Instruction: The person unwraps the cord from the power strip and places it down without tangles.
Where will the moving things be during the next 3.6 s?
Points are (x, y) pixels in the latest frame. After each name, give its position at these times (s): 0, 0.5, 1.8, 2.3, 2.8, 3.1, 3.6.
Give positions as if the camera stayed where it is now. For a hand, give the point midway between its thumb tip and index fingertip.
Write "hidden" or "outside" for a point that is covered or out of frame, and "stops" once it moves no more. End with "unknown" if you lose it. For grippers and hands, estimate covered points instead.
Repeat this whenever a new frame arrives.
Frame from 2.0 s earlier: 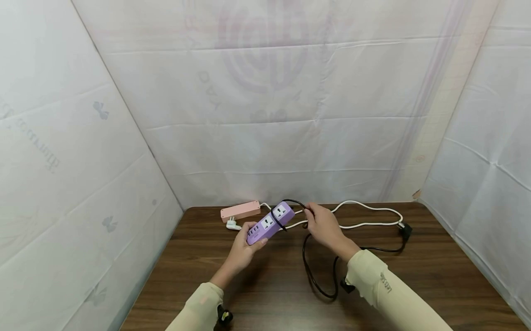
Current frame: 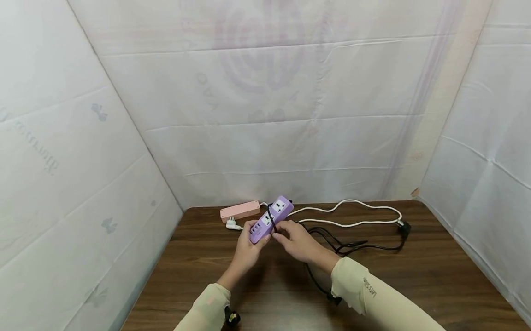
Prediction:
purple power strip with black cord: (270, 219) (261, 225) (262, 237) (258, 238) (248, 238) (245, 242) (242, 240)
left hand: (258, 230) (246, 233) (248, 248) (245, 247) (237, 242) (232, 245) (228, 243)
right hand: (266, 236) (291, 210) (286, 208) (290, 208) (288, 221) (286, 233) (307, 230)

